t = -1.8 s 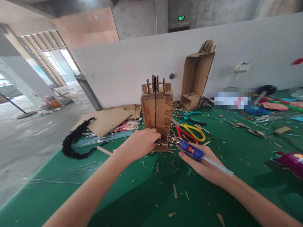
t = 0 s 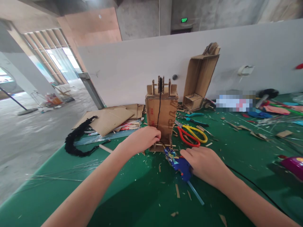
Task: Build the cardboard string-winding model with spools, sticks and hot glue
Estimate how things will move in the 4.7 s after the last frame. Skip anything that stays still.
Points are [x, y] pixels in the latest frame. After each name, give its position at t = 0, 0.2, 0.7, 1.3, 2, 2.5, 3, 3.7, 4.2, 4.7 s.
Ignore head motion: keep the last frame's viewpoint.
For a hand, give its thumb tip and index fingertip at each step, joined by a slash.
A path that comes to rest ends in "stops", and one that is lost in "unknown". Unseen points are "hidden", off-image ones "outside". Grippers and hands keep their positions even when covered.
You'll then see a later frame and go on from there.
blue hot glue gun: [182, 167] [183, 169] [183, 166] [178, 169] [178, 165] [179, 165] [180, 166] [180, 167] [187, 158] [198, 157]
left hand: [159, 138]/[158, 141] [159, 138]/[158, 141] [158, 137]/[158, 141] [157, 139]/[157, 141] [134, 144]/[142, 135] [143, 149]/[147, 137] [144, 150]/[148, 138] [145, 150]/[147, 136] [156, 147]/[158, 140] [159, 142]/[157, 145]
right hand: [193, 159]/[186, 159] [194, 161]/[187, 162] [190, 160]/[185, 157] [184, 168]/[183, 166] [186, 166]/[181, 161] [186, 166]/[182, 162] [185, 166]/[183, 164] [187, 166]/[185, 165] [189, 162]/[182, 159] [198, 155]/[193, 150]

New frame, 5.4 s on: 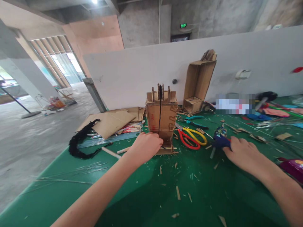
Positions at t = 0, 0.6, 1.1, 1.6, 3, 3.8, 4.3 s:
blue hot glue gun: [223, 143] [227, 147] stops
left hand: [159, 144]/[157, 148] [159, 143]/[160, 144] [159, 143]/[159, 145] [161, 143]/[159, 144] [162, 149]/[160, 150] [159, 150]/[160, 150] [161, 151]/[161, 149]
right hand: [223, 146]/[226, 146] [184, 152]/[181, 151] [171, 160]/[164, 150] [171, 161]/[164, 152] [176, 148]/[174, 151] [174, 151]/[172, 155] [173, 152]/[172, 155]

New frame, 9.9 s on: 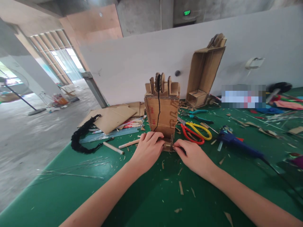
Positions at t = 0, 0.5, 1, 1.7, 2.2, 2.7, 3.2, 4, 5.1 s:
black string: [160, 112] [158, 112] [156, 111] [155, 111] [157, 112] [156, 112] [155, 112] [153, 112] [153, 112]

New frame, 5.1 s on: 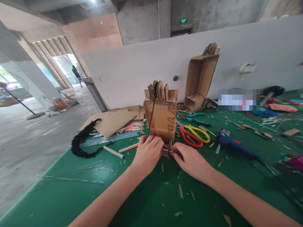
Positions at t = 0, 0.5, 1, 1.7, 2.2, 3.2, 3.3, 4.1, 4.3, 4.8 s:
black string: [152, 116] [153, 116] [154, 116] [154, 116] [160, 114] [159, 115] [162, 115] [159, 115] stops
left hand: [161, 148]/[162, 148] [157, 144]/[159, 146] [159, 150]/[157, 152] [152, 142]/[154, 145] [141, 135]/[146, 131] [143, 136]/[140, 143] [145, 138]/[139, 145] [155, 143]/[158, 144] [154, 141]/[156, 141] [149, 139]/[152, 138]
right hand: [174, 153]/[172, 154] [174, 152]/[173, 155] [174, 152]/[173, 154] [174, 153]/[173, 155] [179, 147]/[176, 144] [156, 140]/[155, 143] [158, 140]/[157, 143] [180, 147]/[178, 148] [179, 147]/[177, 150] [178, 148]/[178, 152]

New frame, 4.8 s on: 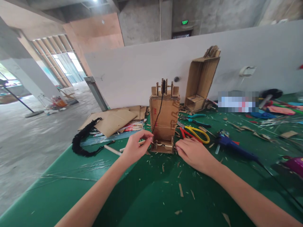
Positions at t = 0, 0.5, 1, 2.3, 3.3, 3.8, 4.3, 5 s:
blue hot glue gun: [232, 145] [232, 145] [232, 145] [232, 145] [232, 145] [228, 142] [230, 134] [196, 162]
left hand: [151, 138]/[153, 138] [149, 139]/[153, 138] [149, 138]/[152, 137] [161, 151]/[162, 150] [158, 149]/[158, 148] [157, 139]/[154, 139] [152, 143]/[149, 146] [161, 152]/[158, 146]
right hand: [179, 147]/[178, 151] [178, 148]/[177, 149] [178, 146]/[178, 150] [177, 150]/[175, 152] [185, 146]/[184, 146] [221, 137]/[223, 134] [220, 142]/[218, 143] [194, 168]/[192, 165]

